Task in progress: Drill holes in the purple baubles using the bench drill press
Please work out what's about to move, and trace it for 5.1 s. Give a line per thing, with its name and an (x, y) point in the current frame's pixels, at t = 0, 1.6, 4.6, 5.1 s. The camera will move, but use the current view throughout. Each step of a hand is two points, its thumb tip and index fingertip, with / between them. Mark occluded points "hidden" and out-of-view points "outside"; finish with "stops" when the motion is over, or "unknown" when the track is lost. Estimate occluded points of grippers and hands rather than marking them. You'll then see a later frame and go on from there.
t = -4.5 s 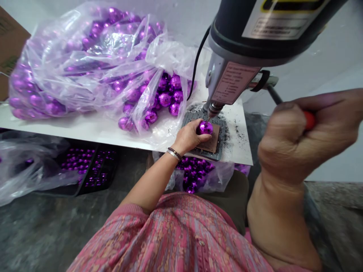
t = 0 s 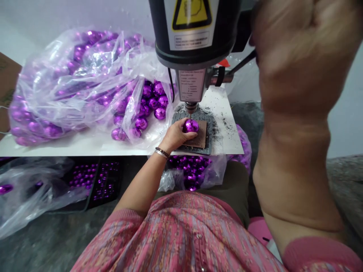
drill press feed lever with red knob: (250, 58) (234, 102) hidden hidden
right hand: (275, 0)/(284, 34) (235, 113)/(231, 112) unknown

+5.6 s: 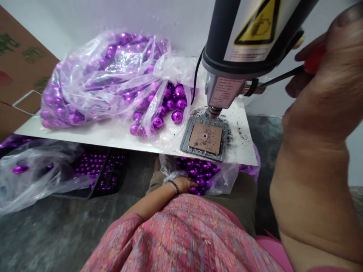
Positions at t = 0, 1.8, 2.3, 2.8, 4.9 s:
drill press feed lever with red knob: (289, 74) hidden hidden (288, 84) hidden
shiny purple bauble: (177, 116) (198, 129) (205, 131) (207, 131) hidden
left hand: (192, 192)/(198, 187) (206, 131)/(201, 126) (208, 139)/(206, 124) (210, 139)/(208, 127) (188, 164)/(193, 156)

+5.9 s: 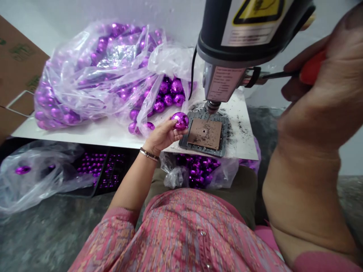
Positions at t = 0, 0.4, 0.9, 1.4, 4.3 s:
drill press feed lever with red knob: (286, 74) (294, 73) (297, 73) (278, 83) (290, 69)
shiny purple bauble: (180, 121) (197, 124) (204, 126) (206, 127) hidden
left hand: (182, 120)/(180, 117) (204, 127)/(199, 120) (208, 134)/(205, 119) (209, 135)/(206, 119) (152, 124)/(157, 122)

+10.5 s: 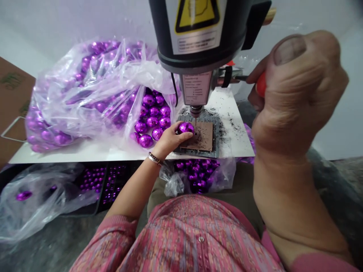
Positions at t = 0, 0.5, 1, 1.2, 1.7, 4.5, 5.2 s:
drill press feed lever with red knob: (251, 79) (252, 79) (245, 85) (243, 93) (238, 93) hidden (256, 73)
shiny purple bauble: (186, 130) (194, 130) (198, 129) (199, 129) (199, 130) hidden hidden
shiny purple bauble: (158, 134) (158, 134) (158, 134) (158, 134) (158, 134) (183, 133) (193, 128)
left hand: (193, 134)/(189, 126) (199, 139)/(195, 121) (202, 139)/(197, 122) (202, 139)/(198, 124) (202, 138)/(198, 123) (183, 128)/(184, 123) (199, 134)/(194, 124)

